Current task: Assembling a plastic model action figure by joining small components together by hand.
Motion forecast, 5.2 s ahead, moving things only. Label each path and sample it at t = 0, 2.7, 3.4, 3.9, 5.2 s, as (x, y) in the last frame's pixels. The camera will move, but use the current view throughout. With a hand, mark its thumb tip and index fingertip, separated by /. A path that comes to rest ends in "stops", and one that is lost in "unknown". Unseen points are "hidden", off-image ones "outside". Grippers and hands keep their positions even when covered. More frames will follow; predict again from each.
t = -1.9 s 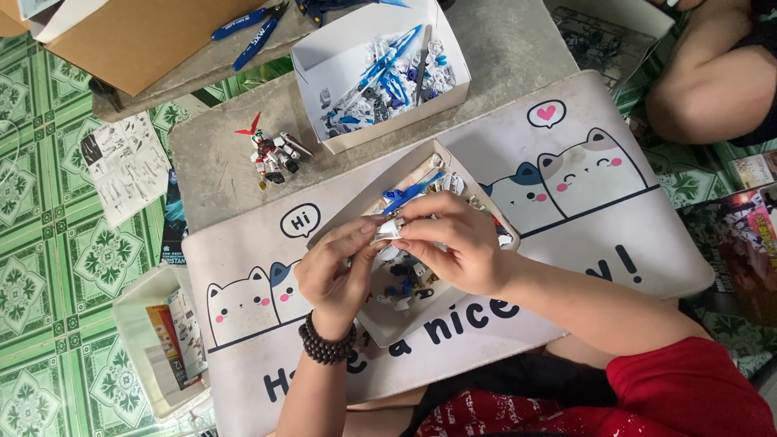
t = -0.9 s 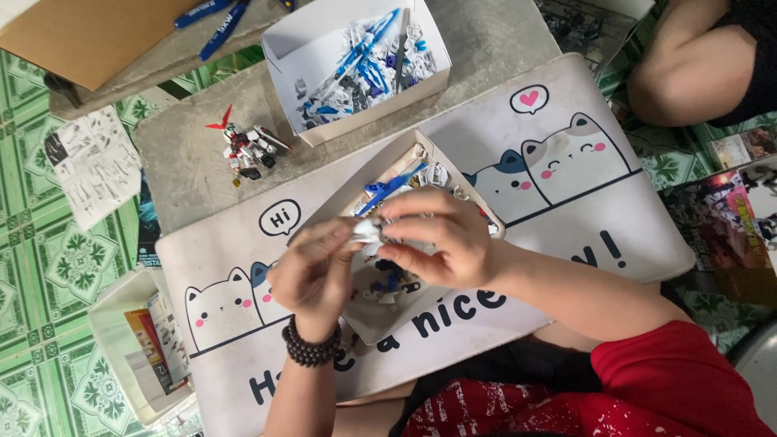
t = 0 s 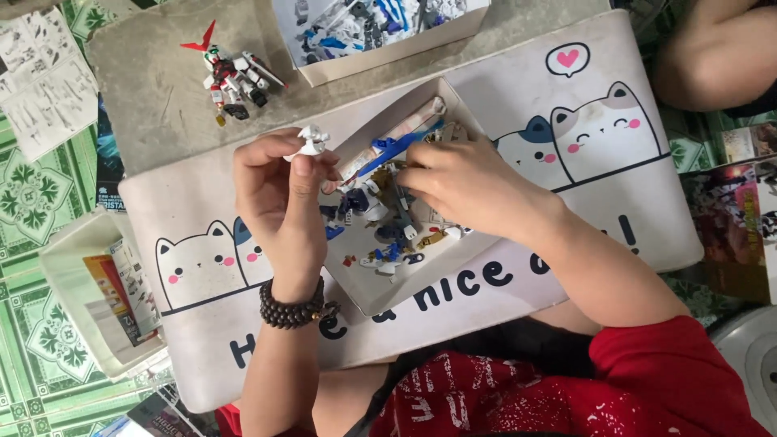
white plastic model limb section: (310, 143) (244, 139) (221, 125) (176, 127) (202, 119)
left hand: (298, 156)/(296, 147) (258, 157)/(243, 141) (229, 141)/(235, 127) (193, 146)/(191, 130) (206, 137)/(215, 124)

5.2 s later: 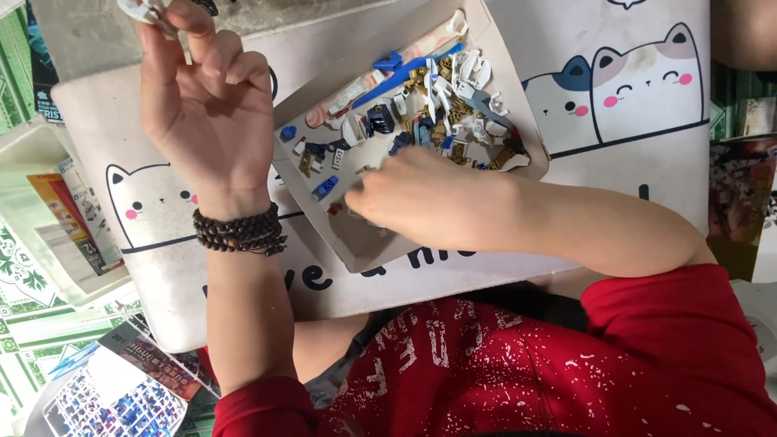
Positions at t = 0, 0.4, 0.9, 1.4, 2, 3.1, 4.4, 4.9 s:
white plastic model limb section: (143, 8) (137, 7) outside (200, 41) (345, 94) (356, 96) (311, 66) (312, 66)
tiny gold plastic piece: hidden hidden hidden hidden (409, 110) (387, 110) hidden hidden
left hand: (152, 37)/(163, 19) (146, 31)/(163, 14) (140, 25)/(152, 6) (204, 66)/(194, 44) (330, 96)/(327, 93) (334, 91)/(341, 84) (288, 65)/(308, 62) (290, 66)/(308, 59)
right hand: (407, 190)/(386, 202) (352, 215)/(343, 213) (354, 206)/(332, 207) (362, 114)/(358, 119) (417, 107)/(408, 109) (398, 110)/(386, 119) (418, 163)/(408, 161) (428, 187)/(434, 209)

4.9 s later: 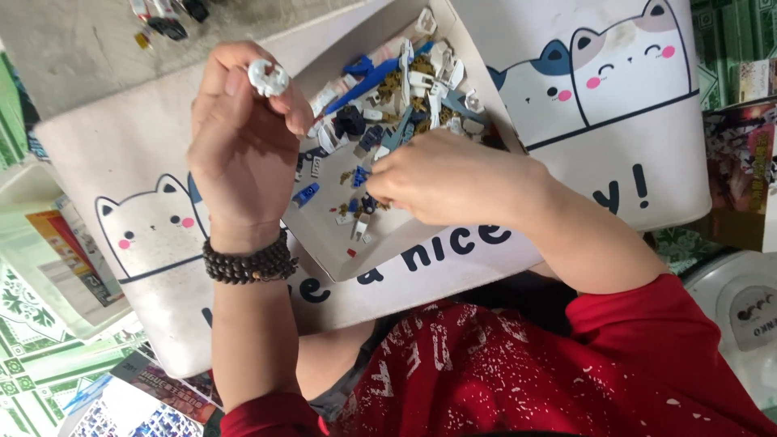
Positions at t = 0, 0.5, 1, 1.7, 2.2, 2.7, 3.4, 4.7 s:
white plastic model limb section: (268, 78) (273, 80) (299, 92) (320, 115) (323, 99) (319, 100) (322, 119) (329, 132)
tiny gold plastic piece: hidden hidden hidden (364, 120) (355, 101) (358, 95) (375, 108) (358, 129)
left hand: (245, 81)/(263, 71) (249, 84)/(268, 73) (270, 86)/(289, 82) (316, 132)/(317, 104) (333, 113)/(318, 94) (327, 106)/(306, 107) (315, 133)/(332, 105) (333, 146)/(321, 127)
right hand: (409, 186)/(417, 208) (388, 171)/(383, 182) (357, 137)/(378, 81) (378, 148)/(382, 120) (361, 109)/(353, 89) (367, 99)/(354, 83) (387, 113)/(375, 92) (370, 131)/(385, 54)

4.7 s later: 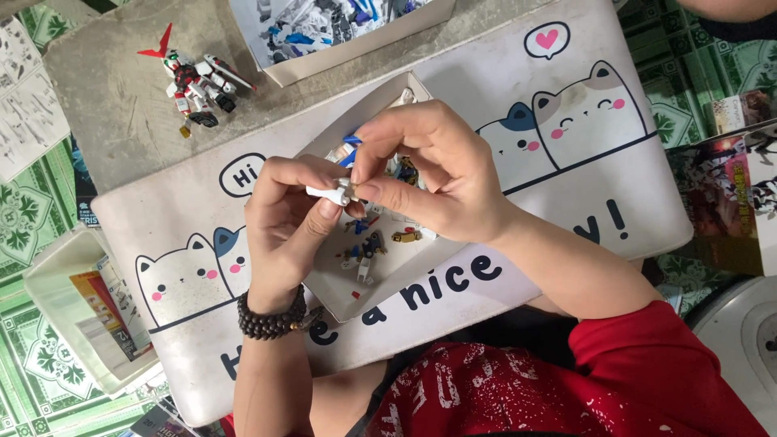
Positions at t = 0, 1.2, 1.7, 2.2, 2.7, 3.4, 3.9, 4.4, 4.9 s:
white plastic model limb section: (331, 192) (351, 184) (356, 199) (364, 207) (355, 208) (343, 196) (354, 191) (342, 182) (344, 171)
tiny gold plastic piece: (352, 189) (357, 183) (360, 204) (369, 209) (358, 216) (356, 190) (374, 182) (365, 175) (356, 171)
left hand: (335, 202)/(326, 189) (357, 205)/(339, 204) (353, 220)/(347, 217) (360, 225)/(353, 220) (345, 226)/(350, 225) (333, 216)/(335, 213) (340, 209)/(346, 205) (328, 193)/(330, 174) (318, 175)/(338, 163)
right hand: (363, 190)/(368, 137) (368, 181)/(383, 137) (372, 199)/(371, 173) (378, 211)/(373, 161) (373, 219)/(369, 214) (378, 196)/(376, 193) (399, 180)/(382, 197) (381, 176)/(380, 171) (370, 161)/(360, 138)

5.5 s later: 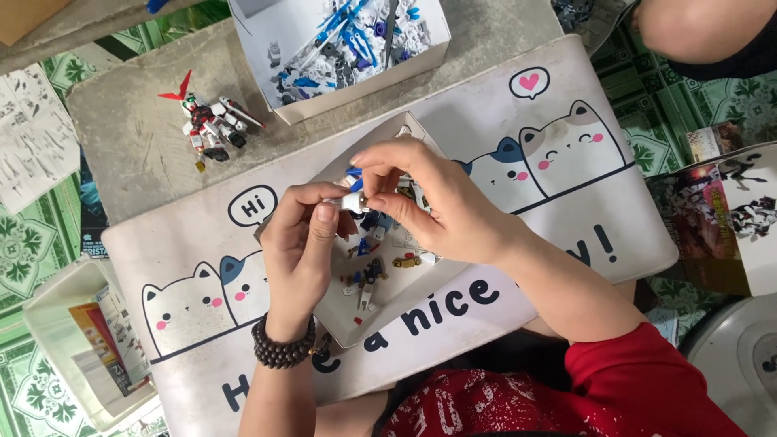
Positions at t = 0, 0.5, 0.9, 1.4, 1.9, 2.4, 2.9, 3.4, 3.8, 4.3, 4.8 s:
white plastic model limb section: (351, 203) (344, 203) (346, 203) (347, 208) (348, 212) (356, 227) (359, 222) (348, 215) (344, 210) (349, 211) (337, 206)
left hand: (322, 203)/(342, 195) (319, 204)/(337, 196) (323, 206)/(342, 198) (321, 202)/(344, 200) (328, 217)/(344, 208) (331, 218)/(353, 219) (343, 207)/(353, 193) (332, 203)/(346, 190) (329, 198)/(352, 189) (334, 196)/(355, 188) (319, 196)/(338, 182)
right hand: (370, 194)/(355, 162) (365, 195)/(354, 159) (364, 192)/(353, 155) (365, 201)/(353, 177) (366, 203)/(361, 176) (376, 225)/(360, 161) (377, 226)/(360, 176) (365, 219)/(351, 166) (360, 225)/(349, 156) (360, 220)/(347, 173) (353, 214)/(347, 177)

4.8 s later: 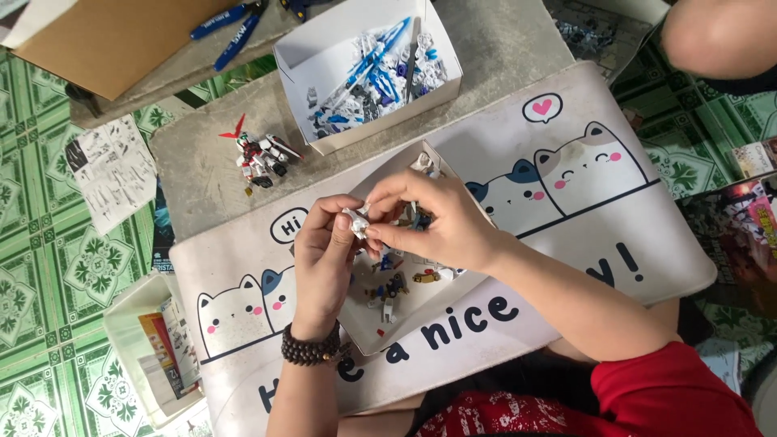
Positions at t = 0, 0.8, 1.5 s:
left hand: (342, 214)/(360, 203) (333, 219)/(343, 203) (350, 226)/(351, 215)
right hand: (370, 229)/(364, 196) (374, 226)/(373, 205) (375, 222)/(379, 200)

